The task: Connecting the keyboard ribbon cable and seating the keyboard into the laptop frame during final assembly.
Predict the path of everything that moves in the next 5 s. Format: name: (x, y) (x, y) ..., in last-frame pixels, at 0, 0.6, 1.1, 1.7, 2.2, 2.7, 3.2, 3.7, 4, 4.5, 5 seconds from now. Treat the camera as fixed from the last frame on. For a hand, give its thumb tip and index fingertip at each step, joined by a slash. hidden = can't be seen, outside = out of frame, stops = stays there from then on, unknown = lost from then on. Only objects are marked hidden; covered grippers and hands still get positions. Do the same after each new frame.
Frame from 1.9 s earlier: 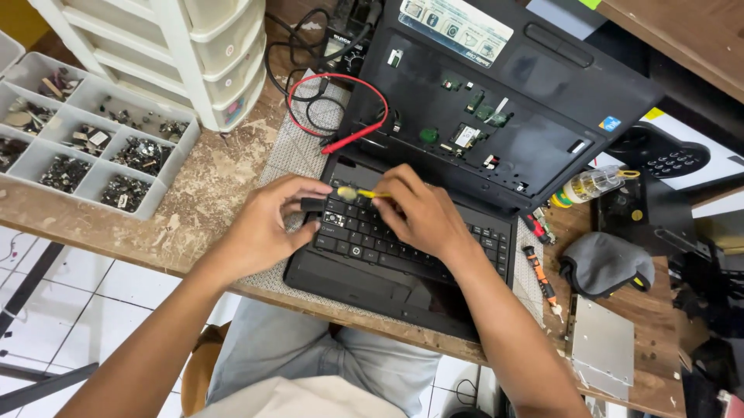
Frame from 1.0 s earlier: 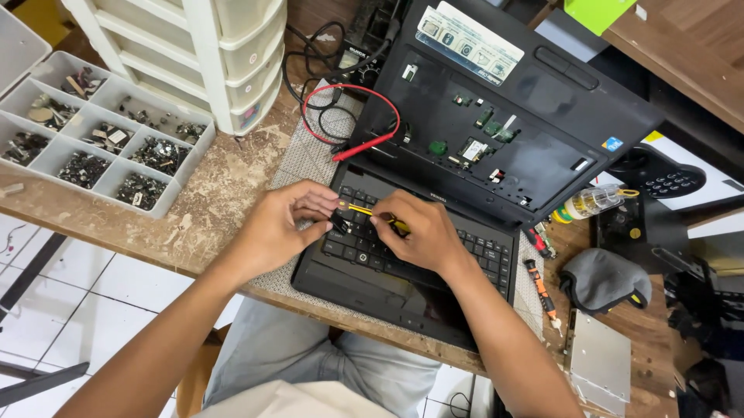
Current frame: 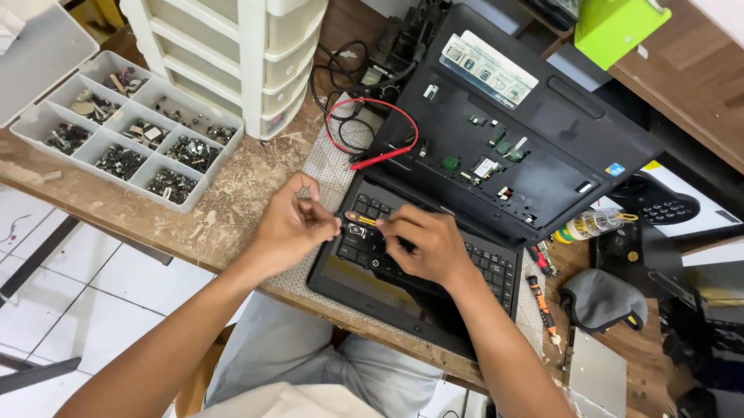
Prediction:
small yellow-handled brush: (371, 222) (371, 218) (384, 190) (370, 217) (359, 218) (358, 218) (356, 227) (355, 227) (354, 225) (354, 230) (355, 224)
black keycap: (339, 221) (344, 215) (344, 209) (338, 217) (341, 217) (336, 210) (337, 211) (331, 208) stops
left hand: (329, 230)/(325, 200) (332, 228)/(317, 198) (329, 220)/(303, 198) (332, 226)/(332, 202) (342, 221)/(342, 196) (334, 211)/(343, 192) (336, 225)/(327, 186) (328, 219)/(316, 185) (330, 222)/(314, 186) (331, 223)/(310, 182) (330, 223)/(305, 179)
right hand: (387, 224)/(384, 236) (386, 224)/(383, 232) (393, 209)/(391, 218) (385, 222)/(381, 233) (374, 224)/(371, 229) (376, 226)/(371, 231) (367, 236)/(367, 239) stops

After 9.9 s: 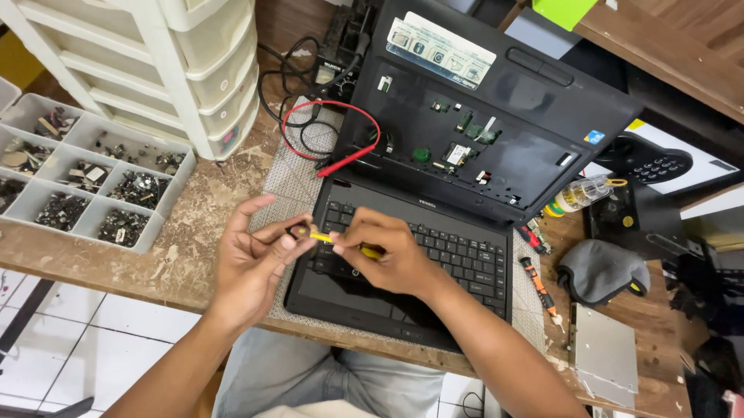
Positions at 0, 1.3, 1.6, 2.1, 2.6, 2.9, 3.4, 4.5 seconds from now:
small yellow-handled brush: (323, 238) (351, 214) (344, 218) (341, 217) (339, 214) (350, 206) (361, 224) (352, 249)
left hand: (290, 239)/(273, 201) (298, 240)/(301, 229) (304, 242)/(308, 235) (321, 245)/(323, 243) (314, 246)/(318, 242) (316, 237)/(317, 233) (307, 236)/(308, 238) (318, 235)/(313, 238)
right hand: (337, 241)/(336, 251) (348, 243)/(348, 238) (342, 246)/(344, 248) (337, 241)/(346, 246) (337, 239)/(345, 242) (340, 236)/(344, 236) (371, 233)/(368, 228) (360, 244)/(365, 251)

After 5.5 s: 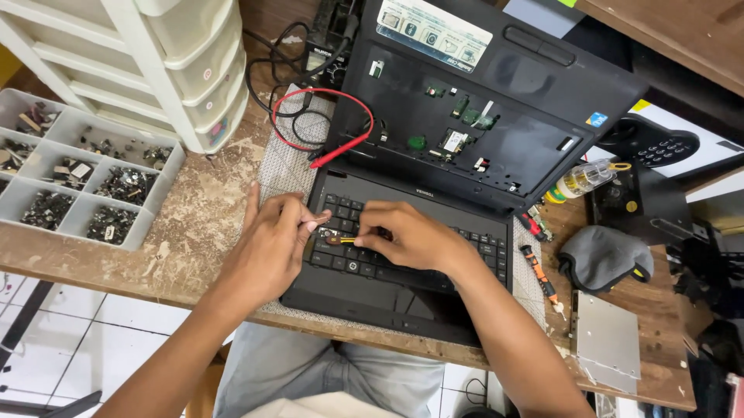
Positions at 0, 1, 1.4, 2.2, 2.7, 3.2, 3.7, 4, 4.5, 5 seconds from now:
small yellow-handled brush: (350, 240) (355, 236) (338, 222) (350, 204) (368, 206) (366, 207) (365, 205) (364, 206) (361, 203) (358, 203)
black keycap: hidden hidden hidden hidden (290, 222) (286, 217) hidden hidden hidden (324, 212)
thin metal key stabilizer wire: (319, 218) (318, 222) (320, 224) (324, 230) (353, 207) (347, 217) (346, 213) (348, 218) stops
left hand: (314, 228)/(308, 232) (312, 229)/(308, 234) (308, 222)/(306, 224) (317, 234)/(321, 224) (292, 230)/(292, 218) (292, 225)/(285, 211) (282, 239)/(280, 236) (278, 224)/(277, 235) (276, 225)/(274, 227) (327, 228)/(326, 208)
right hand: (359, 238)/(363, 243) (365, 233)/(371, 240) (351, 226)/(354, 231) (332, 232)/(328, 230) (357, 206)/(350, 201) (356, 214)/(350, 210) (355, 214)/(348, 211) (355, 213)/(348, 211) (353, 217)/(345, 215) (351, 223)/(346, 217)

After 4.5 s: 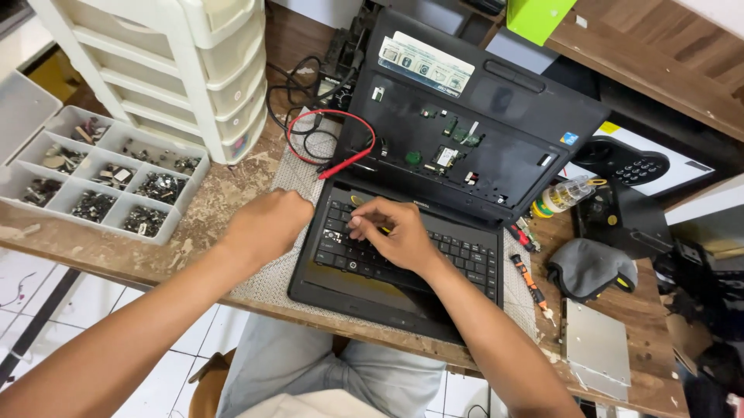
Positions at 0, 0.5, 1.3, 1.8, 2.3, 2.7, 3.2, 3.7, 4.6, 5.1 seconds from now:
black keycap: hidden (330, 215) (336, 224) (339, 227) (342, 224) (340, 225) (341, 226) stops
left hand: (286, 228)/(285, 230) (333, 228)/(332, 212) (336, 229)/(332, 212) (335, 232)/(329, 212) (336, 240)/(334, 214) (340, 243)/(335, 209) (344, 244)/(337, 211) (348, 251)/(344, 218) (351, 253)/(348, 220) (346, 245)/(349, 222)
right hand: (355, 219)/(348, 218) (354, 224)/(350, 219) (348, 229)/(348, 225) (350, 228)/(351, 225) (352, 231)/(351, 225) (354, 228)/(353, 223) (356, 227)/(353, 221) (354, 234)/(349, 228) (352, 236)/(350, 233) (349, 237)/(349, 234)

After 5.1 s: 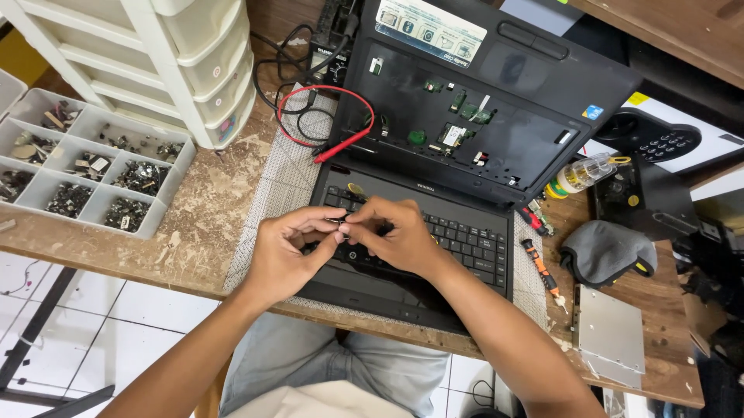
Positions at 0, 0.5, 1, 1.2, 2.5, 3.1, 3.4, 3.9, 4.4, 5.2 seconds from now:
left hand: (342, 235)/(345, 212) (336, 233)/(340, 211) (336, 232)/(336, 202) (335, 232)/(339, 211) (334, 235)/(342, 215) (335, 232)/(341, 207) (340, 235)/(346, 207) (334, 230)/(324, 221) (335, 226)/(332, 210) (337, 226)/(333, 205)
right hand: (345, 228)/(346, 224) (347, 227)/(343, 221) (350, 224)/(343, 220) (352, 224)/(345, 220) (351, 225)/(345, 220) (351, 220)/(346, 216) (349, 219)/(343, 217) (355, 218)/(346, 212) (346, 224)/(339, 222) (356, 211)/(345, 209)

